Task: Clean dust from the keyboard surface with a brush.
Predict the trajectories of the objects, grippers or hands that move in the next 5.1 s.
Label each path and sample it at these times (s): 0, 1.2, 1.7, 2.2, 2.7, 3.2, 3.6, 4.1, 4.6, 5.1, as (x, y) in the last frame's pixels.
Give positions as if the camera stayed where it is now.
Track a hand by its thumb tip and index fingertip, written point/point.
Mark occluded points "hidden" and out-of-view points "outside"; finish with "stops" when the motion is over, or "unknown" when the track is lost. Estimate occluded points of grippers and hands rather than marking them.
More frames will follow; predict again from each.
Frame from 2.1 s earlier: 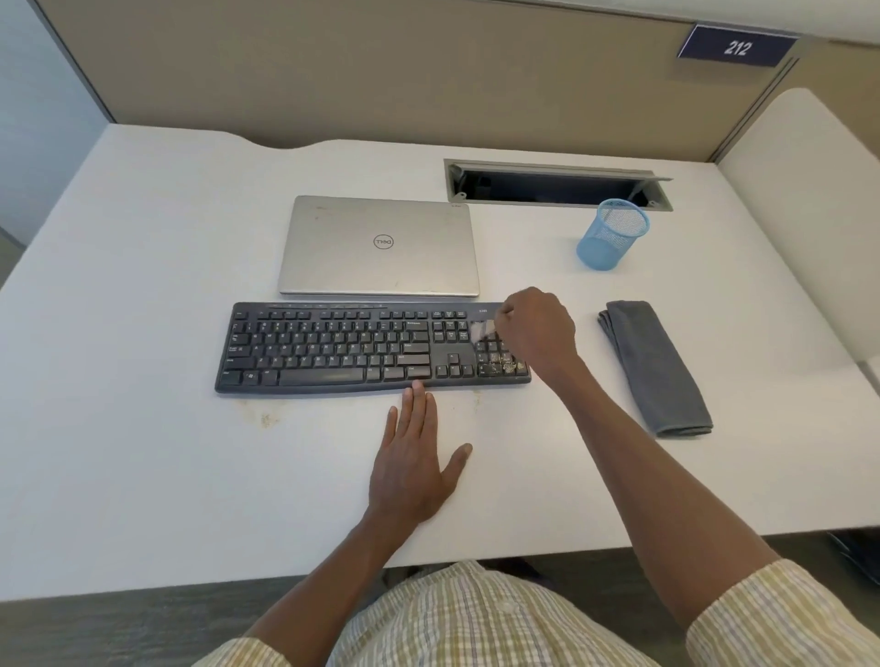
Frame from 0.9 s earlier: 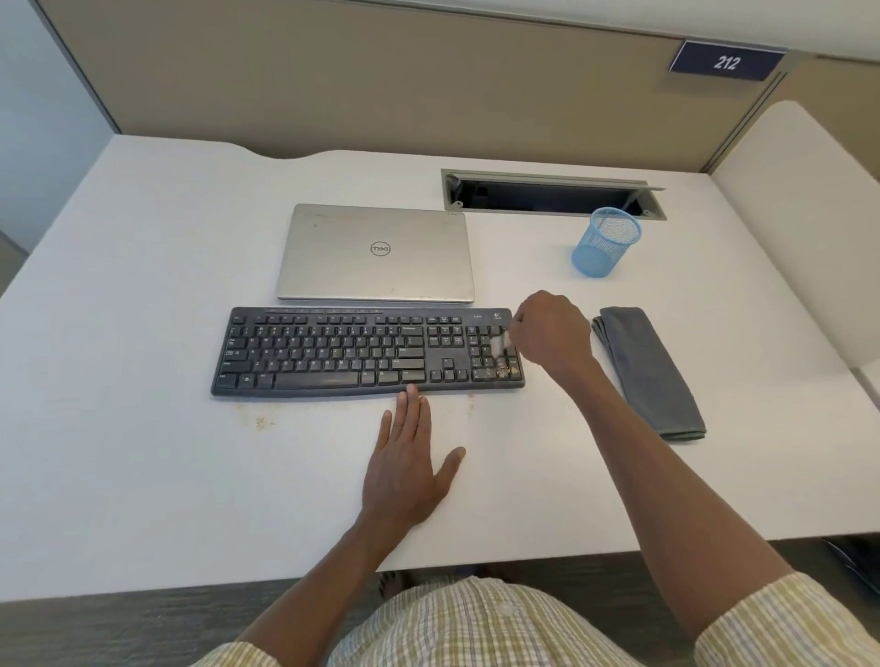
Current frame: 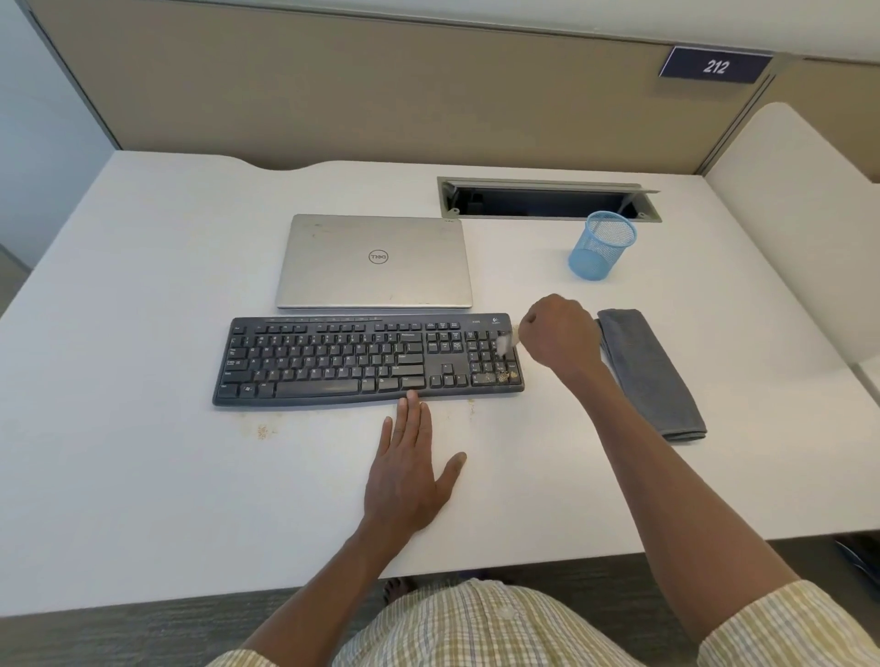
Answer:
small wooden-handled brush: (516, 338) (479, 341) (505, 345) (506, 340) (508, 346) (504, 345) (503, 344) (520, 340) (495, 346) (492, 355)
right hand: (541, 329)/(533, 334) (487, 321)/(471, 330) (518, 322)/(500, 331) (519, 317)/(501, 325) (520, 325)/(504, 333) (517, 330)/(509, 334) (519, 332)/(511, 343) (534, 328)/(530, 332) (507, 334)/(497, 342) (506, 343)/(502, 353)

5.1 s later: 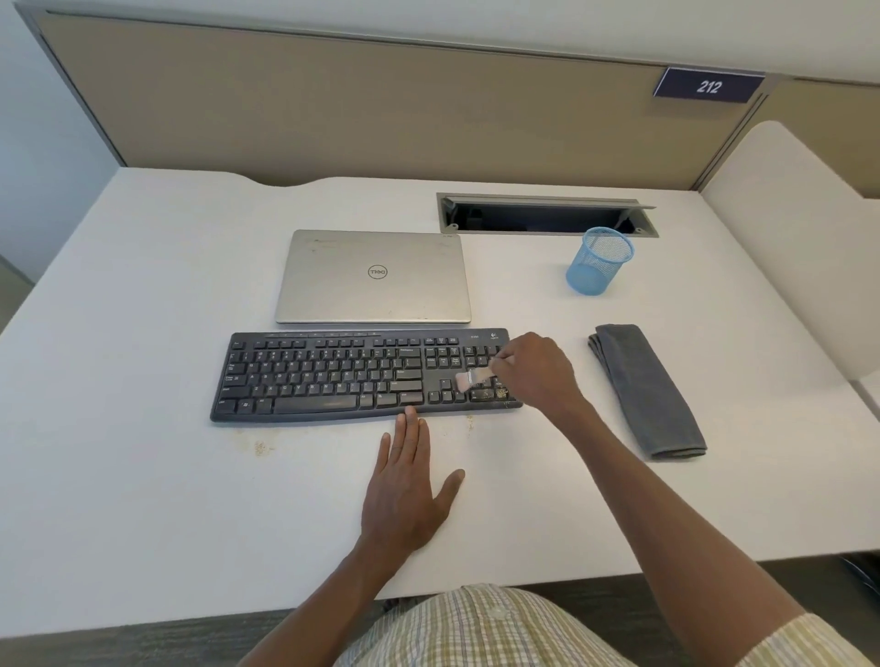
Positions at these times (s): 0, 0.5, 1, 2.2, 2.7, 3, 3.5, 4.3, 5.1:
small wooden-handled brush: (490, 371) (542, 362) (518, 372) (521, 372) (528, 377) (532, 383) (516, 369) (516, 360) (504, 385)
right hand: (504, 359)/(500, 369) (568, 359)/(564, 376) (540, 364)/(534, 379) (544, 365)/(545, 370) (553, 367)/(549, 380) (556, 367)/(553, 375) (544, 356)/(543, 365) (536, 353)/(529, 368) (528, 361)/(520, 362)

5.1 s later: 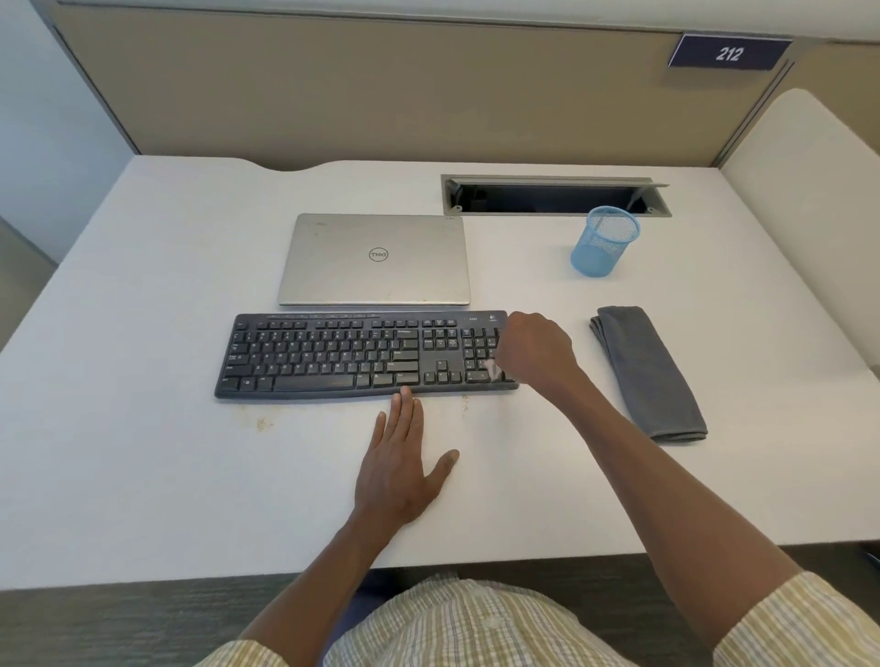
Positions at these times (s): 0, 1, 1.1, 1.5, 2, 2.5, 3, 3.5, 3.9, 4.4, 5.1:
small wooden-handled brush: (496, 366) (496, 373) (486, 351) (484, 360) (503, 358) (485, 359) (468, 343) (493, 355) (508, 348) (509, 348) (506, 368)
right hand: (521, 341)/(513, 342) (518, 358)/(515, 374) (507, 343)/(500, 358) (506, 351)/(497, 367) (527, 352)/(521, 367) (507, 336)/(505, 345) (477, 326)/(464, 334) (502, 332)/(488, 343) (516, 327)/(498, 335) (534, 335)/(531, 345) (531, 355)/(528, 359)

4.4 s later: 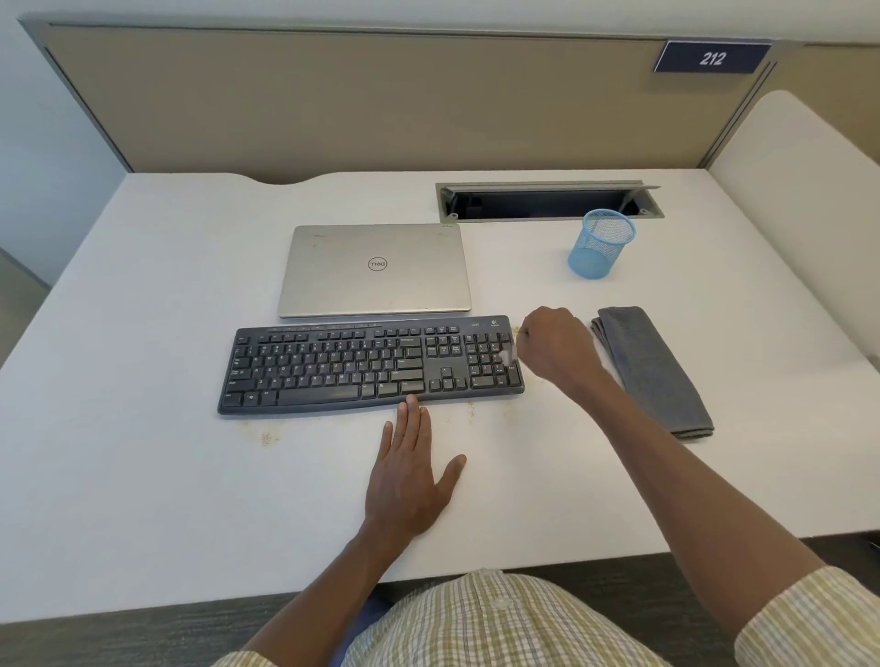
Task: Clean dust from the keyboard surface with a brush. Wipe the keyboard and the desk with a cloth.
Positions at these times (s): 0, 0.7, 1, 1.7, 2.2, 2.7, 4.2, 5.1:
small wooden-handled brush: (514, 352) (512, 372) (503, 374) (518, 388) (558, 376) (544, 354) (560, 366) (564, 299)
left hand: (458, 455)/(419, 404) (459, 455)/(420, 403) (458, 455)/(420, 402) (458, 455)/(420, 404) (460, 455)/(420, 404) (461, 455)/(421, 403) (486, 425)/(448, 370) (503, 325)/(468, 279)
right hand: (538, 338)/(536, 348) (537, 358)/(535, 361) (522, 360)/(522, 366) (536, 383)/(527, 392) (573, 372)/(561, 376) (571, 352)/(549, 349) (584, 387)/(572, 376) (573, 311)/(570, 318)

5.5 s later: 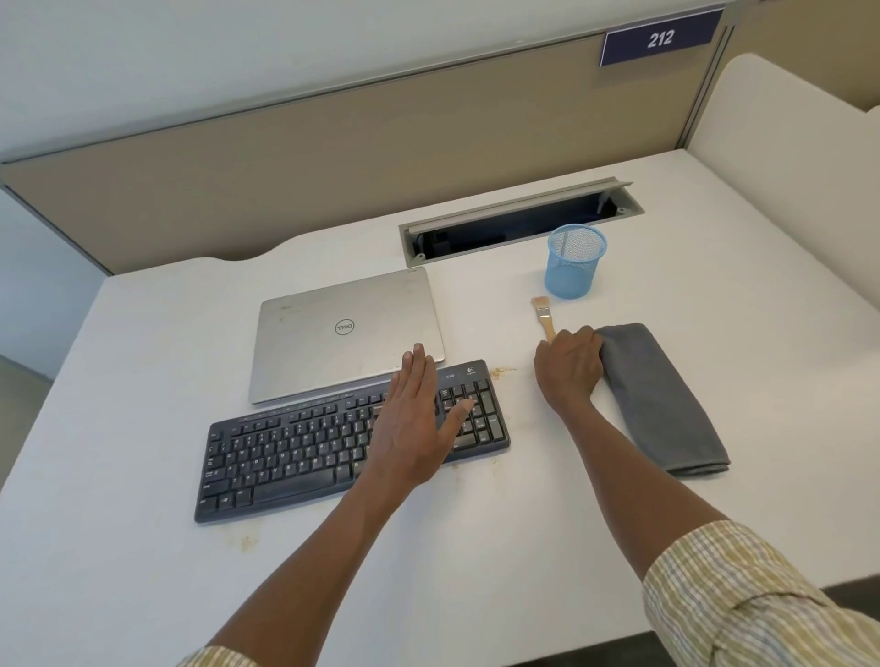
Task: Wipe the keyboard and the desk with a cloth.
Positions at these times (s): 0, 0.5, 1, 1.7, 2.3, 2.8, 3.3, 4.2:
folded gray cloth: (657, 399) (639, 397) (650, 402) (451, 380) (465, 411) (452, 407) (355, 426) (469, 398)
left hand: (466, 399)/(426, 350) (486, 421)/(444, 371) (441, 448)/(395, 397) (284, 461)/(251, 417) (254, 505)/(218, 428) (249, 526)/(221, 428) (247, 534)/(227, 435) (248, 531)/(228, 437)
right hand: (555, 344)/(561, 354) (656, 362)/(684, 355) (648, 402)/(671, 401) (474, 388)/(478, 366) (439, 407)/(454, 365) (424, 404)/(440, 362) (320, 435)/(327, 386) (465, 403)/(449, 362)

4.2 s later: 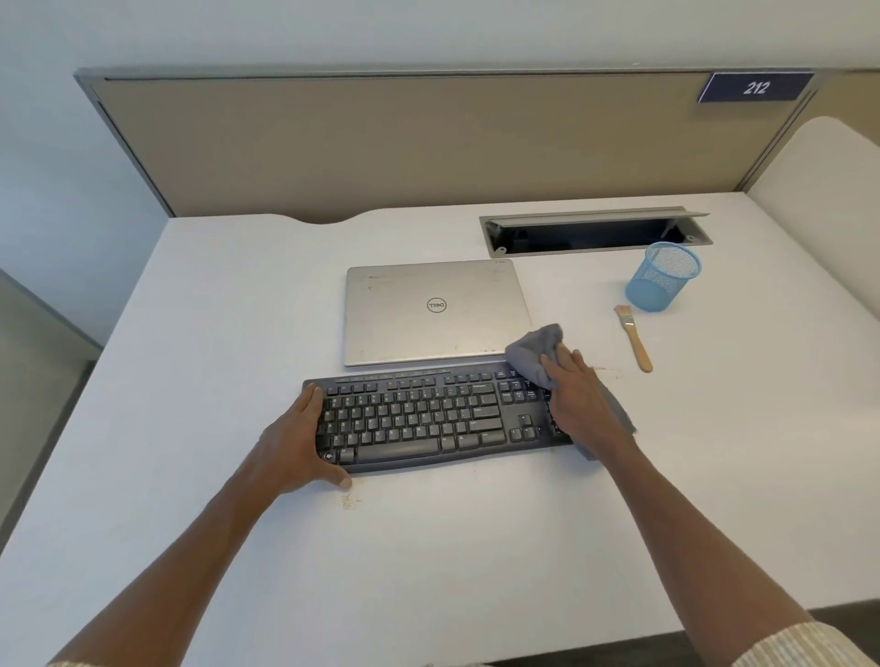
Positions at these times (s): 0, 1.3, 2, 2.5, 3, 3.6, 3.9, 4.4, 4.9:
folded gray cloth: (567, 389) (402, 404) (374, 428) (393, 432) (421, 445) (514, 438) (551, 434) (613, 385) (571, 399)
left hand: (355, 489)/(329, 395) (338, 484)/(320, 385) (337, 466)/(264, 369) (329, 497)/(308, 377) (339, 490)/(306, 369) (333, 476)/(299, 367) stops
right hand: (562, 394)/(546, 353) (364, 415)/(374, 365) (311, 464)/(288, 431) (363, 463)/(306, 454) (432, 453)/(372, 456) (528, 440)/(472, 441) (568, 436)/(510, 436) (620, 383)/(594, 355) (539, 396)/(547, 357)

